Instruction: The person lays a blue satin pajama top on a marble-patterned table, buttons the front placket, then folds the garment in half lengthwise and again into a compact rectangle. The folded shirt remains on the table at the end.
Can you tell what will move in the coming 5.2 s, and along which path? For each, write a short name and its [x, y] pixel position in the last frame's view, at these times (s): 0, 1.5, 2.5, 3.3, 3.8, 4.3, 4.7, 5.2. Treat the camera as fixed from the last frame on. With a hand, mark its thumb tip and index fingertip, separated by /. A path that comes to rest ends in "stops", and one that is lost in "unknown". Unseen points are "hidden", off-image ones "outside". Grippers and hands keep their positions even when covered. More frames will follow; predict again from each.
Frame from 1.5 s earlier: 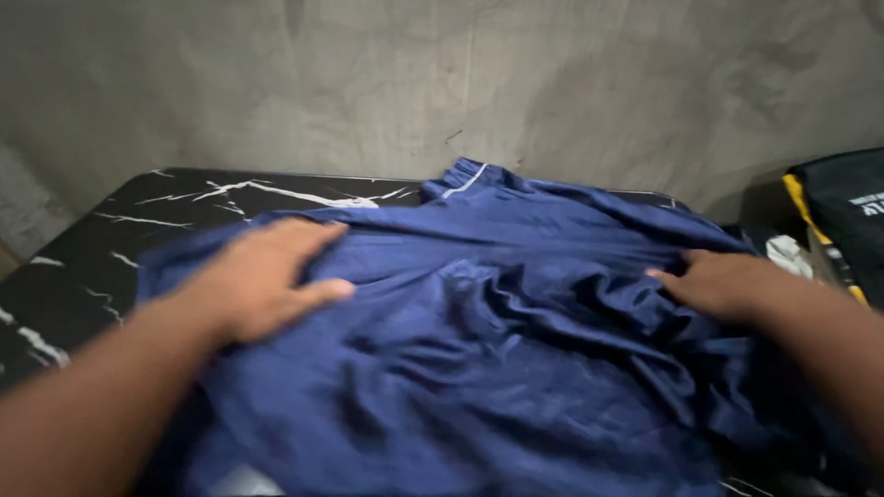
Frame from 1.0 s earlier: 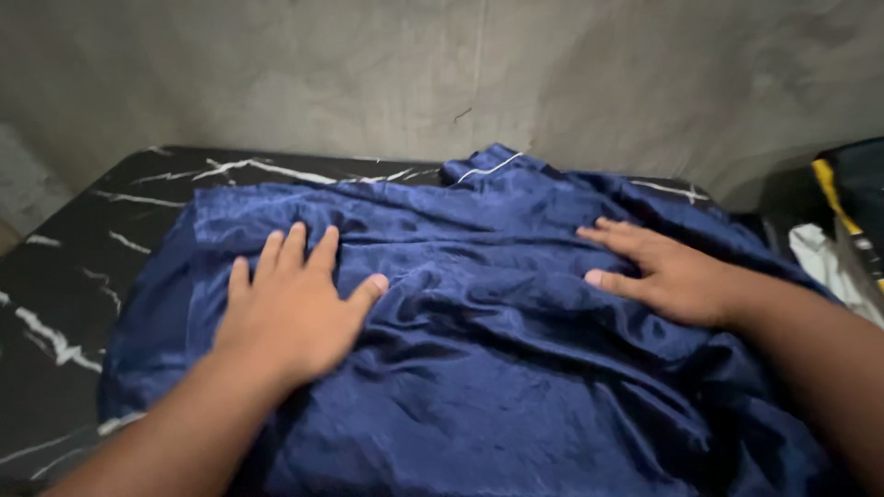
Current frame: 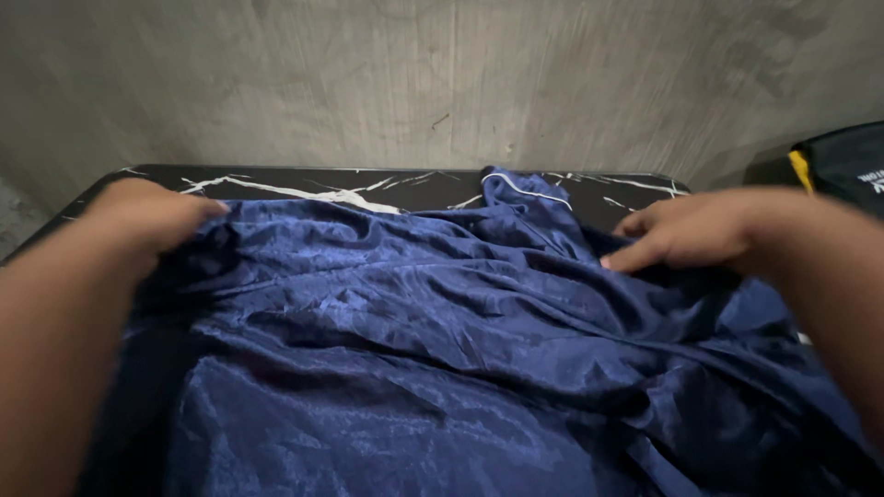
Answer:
blue satin pajama top: [463, 370] [409, 355] [431, 398] [447, 363] [351, 366] [450, 290] [433, 315] [441, 344]
left hand: [222, 212]/[178, 230] [113, 137]/[105, 170] [68, 295]/[74, 266] [40, 152]/[102, 130] outside [38, 15]/[12, 18] [197, 166]/[173, 160] [207, 184]/[181, 176]
right hand: [613, 260]/[633, 248] [563, 185]/[554, 226] [669, 239]/[649, 244] [607, 264]/[613, 234] outside/[870, 115] outside [644, 141]/[659, 117] [625, 159]/[634, 141]

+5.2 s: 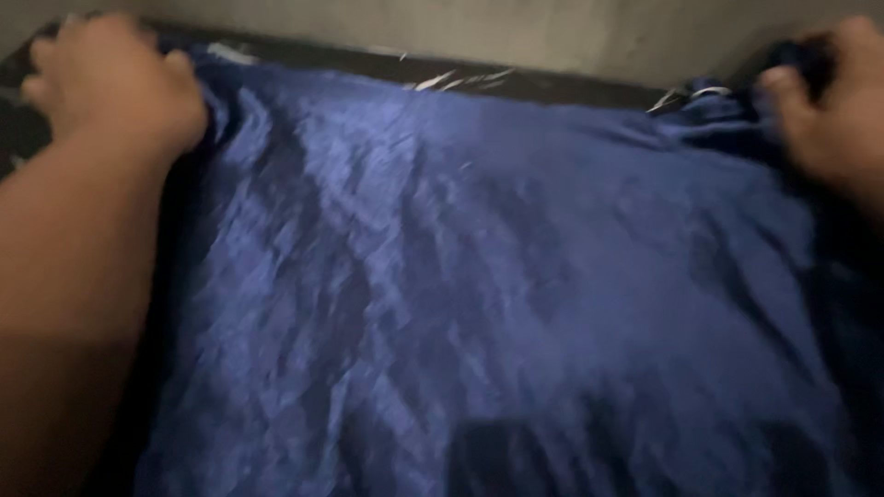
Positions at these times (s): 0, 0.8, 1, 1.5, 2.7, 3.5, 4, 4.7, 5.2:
blue satin pajama top: [477, 311] [494, 334] [492, 338] [494, 337] [492, 338] [501, 344] [491, 324] [485, 294] [480, 308]
left hand: [181, 57]/[143, 39] [344, 170]/[294, 108] [351, 191]/[309, 117] [357, 196]/[312, 120] [362, 196]/[316, 126] [362, 201]/[320, 121] [317, 130]/[257, 76] [320, 78]/[258, 32] [242, 42]/[230, 3]
right hand: [789, 87]/[816, 59] [704, 274]/[747, 200] [716, 277]/[819, 228] [731, 164]/[751, 136] [806, 81]/[792, 97] [792, 198]/[844, 167] [730, 180]/[776, 136] [684, 150]/[721, 103] [827, 161]/[856, 161]

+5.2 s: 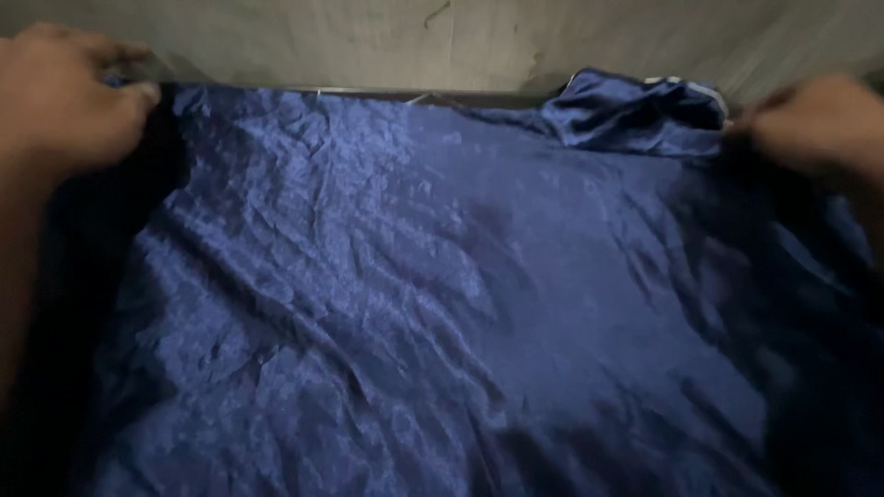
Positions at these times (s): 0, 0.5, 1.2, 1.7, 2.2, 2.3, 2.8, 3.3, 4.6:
blue satin pajama top: [442, 297] [448, 293] [437, 260] [446, 275] [443, 363] [442, 365] [445, 347] [440, 282] [435, 292]
left hand: [158, 82]/[138, 42] [147, 93]/[117, 61] [103, 39]/[88, 27] [17, 14]/[20, 10] [46, 197]/[24, 154] [76, 239]/[54, 187] [117, 235]/[84, 217] [122, 121]/[76, 102] [72, 191]/[53, 157]
right hand: [732, 125]/[760, 120] [721, 118]/[768, 119] [796, 3]/[795, 4] [866, 53]/[863, 55] [814, 202]/[815, 180] [825, 234]/[822, 207] [820, 250]/[814, 222] [769, 68]/[771, 38] [732, 148]/[746, 129]

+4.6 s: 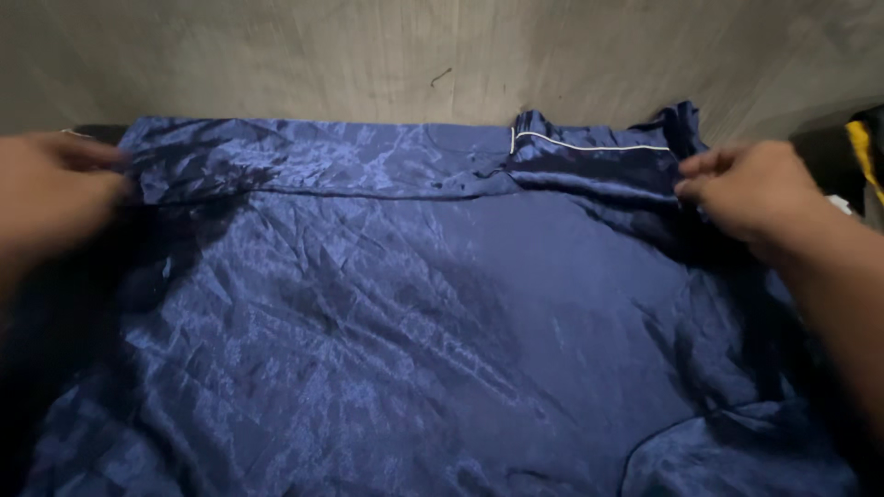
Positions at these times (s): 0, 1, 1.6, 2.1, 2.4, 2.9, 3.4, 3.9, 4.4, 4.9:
blue satin pajama top: [428, 304] [423, 302] [429, 303] [408, 301] [408, 301] [408, 301] [408, 301] [408, 301] [394, 300] [405, 280]
left hand: [143, 194]/[134, 169] [106, 186]/[88, 178] [319, 223]/[287, 160] [320, 234]/[283, 167] [309, 301]/[309, 266] [277, 343]/[280, 287] outside/[353, 441] outside [355, 472]/[354, 448] [307, 400]/[323, 366]
right hand: [681, 187]/[693, 175] [718, 186]/[717, 182] [604, 262]/[620, 202] [604, 264]/[613, 206] [546, 314]/[544, 262] [446, 490]/[407, 384] [442, 483]/[410, 382] [444, 479]/[410, 382] [447, 469]/[413, 388] [443, 412]/[446, 377]

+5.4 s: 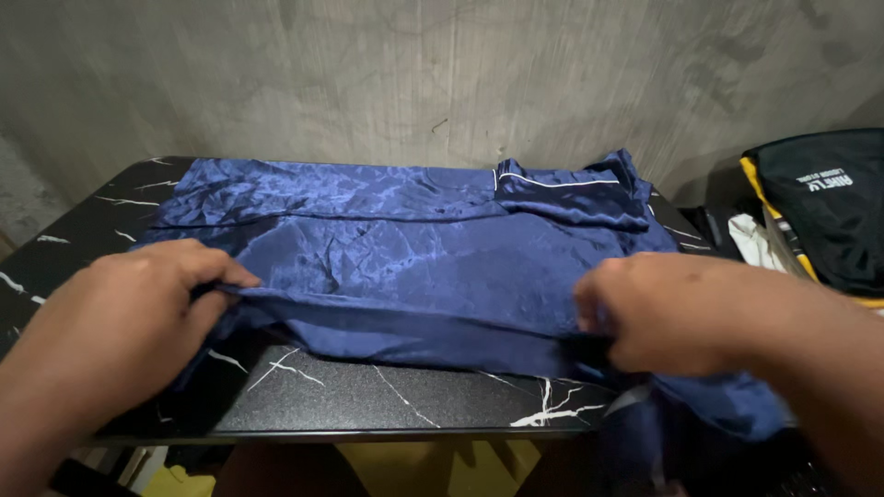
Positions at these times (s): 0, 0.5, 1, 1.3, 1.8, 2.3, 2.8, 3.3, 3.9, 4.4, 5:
blue satin pajama top: [421, 269] [430, 269] [431, 252] [428, 223] [425, 230] [426, 274] [424, 244] [417, 239] [414, 237] [393, 262] [399, 266]
left hand: [228, 301]/[238, 290] [237, 323]/[246, 305] [87, 317]/[100, 302] [95, 298]/[102, 287] [97, 275]/[102, 270] [96, 251]/[99, 253] [95, 201]/[91, 207] [130, 208]/[109, 213] [286, 211]/[253, 177] [243, 248]/[220, 200] [487, 202]/[465, 189]
right hand: [638, 350]/[602, 330] [695, 301]/[690, 294] [691, 196]/[677, 201] [711, 189]/[696, 177] [728, 144]/[704, 148] [735, 235]/[707, 242] [614, 147]/[629, 146] [560, 178]/[565, 136] [555, 234]/[578, 202] [553, 239]/[579, 219] [628, 211]/[638, 212]

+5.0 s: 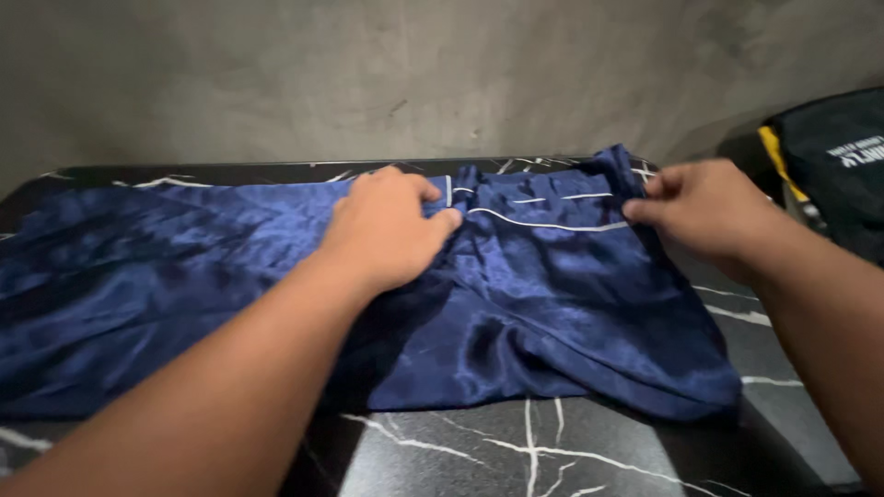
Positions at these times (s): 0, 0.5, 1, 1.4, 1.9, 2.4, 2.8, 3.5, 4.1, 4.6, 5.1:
blue satin pajama top: [359, 293] [380, 286] [380, 290] [370, 292] [349, 287] [381, 276] [384, 280] [369, 280] [373, 278] [380, 279] [381, 276]
left hand: [456, 218]/[430, 198] [474, 162]/[461, 155] [462, 209]/[469, 196] [451, 297]/[460, 291] [292, 261]/[282, 227] [1, 282]/outside [60, 293]/outside [35, 267]/outside [49, 266]/outside [13, 325]/[9, 340] [8, 338]/outside
right hand: [629, 210]/[641, 208] [621, 154]/[621, 149] [653, 192]/[648, 188] [676, 295]/[669, 296] [552, 250]/[548, 228] [482, 288]/[478, 231] stops

